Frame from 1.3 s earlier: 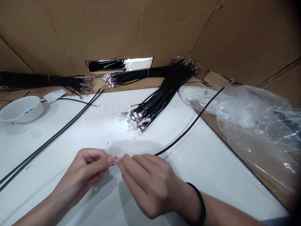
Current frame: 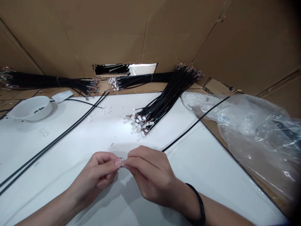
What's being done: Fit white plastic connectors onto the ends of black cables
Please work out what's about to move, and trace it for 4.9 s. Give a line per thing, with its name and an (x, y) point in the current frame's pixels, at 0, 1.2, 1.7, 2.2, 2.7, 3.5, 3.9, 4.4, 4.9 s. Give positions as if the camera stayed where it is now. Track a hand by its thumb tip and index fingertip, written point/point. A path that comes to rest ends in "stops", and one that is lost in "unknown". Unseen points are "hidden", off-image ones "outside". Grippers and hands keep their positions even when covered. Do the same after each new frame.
black cable with stripped wire ends: (182, 134) (181, 132) (180, 132) (181, 134) (184, 142) (189, 138) stops
small white plastic connector: (122, 162) (124, 162) (122, 160) (122, 161) (116, 155) (120, 155) (121, 155) (119, 156) (122, 159)
left hand: (123, 160)/(114, 174) (124, 160)/(123, 169) (123, 157)/(123, 170) (122, 158)/(121, 171) (117, 153)/(115, 158) (121, 156)/(120, 156) (120, 157)/(119, 156) (119, 156)/(120, 155) (121, 160)/(122, 162)
right hand: (132, 164)/(125, 166) (128, 162)/(125, 163) (131, 161)/(127, 161) (128, 163)/(126, 164) (127, 159)/(121, 159) (121, 159)/(120, 161) (122, 153)/(123, 153) (120, 161)/(120, 159) (122, 163)/(126, 168)

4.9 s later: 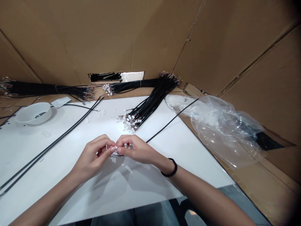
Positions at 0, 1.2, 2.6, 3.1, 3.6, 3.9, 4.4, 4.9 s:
small white plastic connector: (116, 148) (111, 143) (110, 144) (110, 151) (113, 152) (112, 150) (111, 148) (110, 145)
left hand: (116, 147)/(117, 150) (112, 141)/(111, 145) (111, 143)/(110, 138) (111, 147)/(111, 140) (114, 146)/(112, 140) (113, 150)/(113, 143) (114, 146)/(112, 142) (112, 142)/(107, 139)
right hand: (116, 150)/(119, 154) (118, 149)/(118, 147) (120, 148)/(118, 149) (117, 152)/(120, 154) (116, 158)/(118, 151) (116, 162)/(117, 154) (115, 159)/(115, 154) (118, 149)/(114, 148)

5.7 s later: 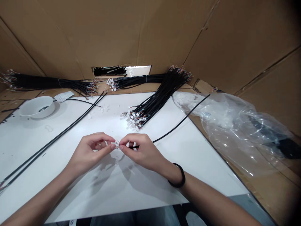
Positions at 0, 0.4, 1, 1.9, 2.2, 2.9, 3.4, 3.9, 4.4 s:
black cable with stripped wire ends: (169, 132) (169, 131) (171, 132) (173, 134) (170, 131) (172, 127) (172, 131) (171, 125) (171, 130)
left hand: (116, 143)/(115, 144) (116, 146)/(116, 146) (116, 142)/(114, 144) (115, 145)/(117, 140) (116, 145)/(113, 136) (114, 148)/(115, 141) (117, 152)/(121, 148) (116, 141)/(115, 136) (118, 143)/(116, 141)
right hand: (122, 147)/(120, 149) (124, 143)/(121, 146) (123, 145)/(122, 147) (125, 143)/(123, 146) (124, 141)/(122, 143) (123, 140)/(120, 142) (124, 139)/(123, 142) (124, 140)/(122, 142) (123, 142)/(122, 145)

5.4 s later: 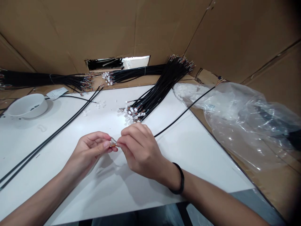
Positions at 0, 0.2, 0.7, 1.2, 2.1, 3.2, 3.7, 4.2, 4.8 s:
black cable with stripped wire ends: (170, 124) (170, 124) (170, 123) (168, 124) (169, 123) (168, 121) (170, 115) (174, 112) (177, 114)
small white plastic connector: (111, 143) (113, 143) (114, 143) (112, 142) (114, 144) (112, 142) (112, 144) (111, 147) (118, 142)
left hand: (111, 141)/(110, 139) (112, 142)/(111, 140) (113, 142)/(112, 140) (113, 139)/(111, 139) (113, 145)/(111, 139) (111, 141)/(111, 136) (114, 142)/(113, 139) (112, 143)/(113, 139) (119, 138)/(120, 137)
right hand: (123, 141)/(121, 145) (122, 144)/(121, 146) (122, 143)/(121, 148) (123, 146)/(118, 143) (120, 147)/(119, 148) (120, 142)/(119, 143) (120, 146)/(117, 146) (120, 143)/(119, 148) (129, 141)/(127, 145)

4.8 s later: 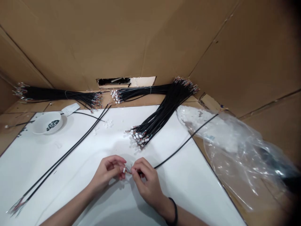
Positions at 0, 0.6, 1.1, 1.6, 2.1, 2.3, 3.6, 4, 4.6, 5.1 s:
black cable with stripped wire ends: (178, 150) (182, 152) (186, 190) (183, 193) (178, 188) (179, 184) (182, 191) (181, 188) stops
small white plastic connector: (124, 169) (126, 167) (123, 198) (122, 195) (122, 198) (122, 199) (124, 208) (126, 208) (125, 210) (126, 204)
left hand: (125, 166)/(126, 163) (123, 172)/(124, 164) (125, 203)/(121, 186) (120, 199)/(112, 178) (121, 200)/(111, 179) (122, 202)/(113, 180) (123, 209)/(114, 199) (124, 209)/(116, 200) (124, 208)/(120, 199) (125, 205)/(121, 196)
right hand: (134, 170)/(132, 174) (135, 167)/(133, 171) (132, 190)/(131, 189) (136, 202)/(125, 204) (127, 203)/(124, 196) (128, 202)/(124, 199) (130, 213)/(126, 213) (132, 210)/(128, 212) (133, 215)/(125, 209) (130, 206)/(127, 205)

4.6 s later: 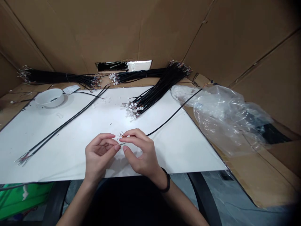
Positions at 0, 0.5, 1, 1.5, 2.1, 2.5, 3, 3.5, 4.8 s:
black cable with stripped wire ends: (166, 122) (166, 123) (166, 124) (166, 126) (166, 128) (166, 129) (167, 130) (167, 129) (167, 132)
small white plastic connector: (119, 146) (120, 143) (122, 142) (121, 143) (119, 141) (119, 139) (120, 141) stops
left hand: (118, 145)/(115, 137) (120, 145)/(116, 136) (122, 147)/(119, 140) (121, 146)/(122, 144) (119, 143)/(120, 144) (118, 143)/(120, 142) (119, 144)/(122, 143) (116, 143)/(117, 148) (117, 142)/(118, 144)
right hand: (125, 146)/(119, 141) (123, 142)/(121, 142) (125, 139)/(123, 141) (125, 143)/(122, 142) (126, 143)/(122, 140) (127, 141)/(122, 140) (126, 142)/(121, 142) (124, 145)/(121, 141) (125, 144)/(121, 145)

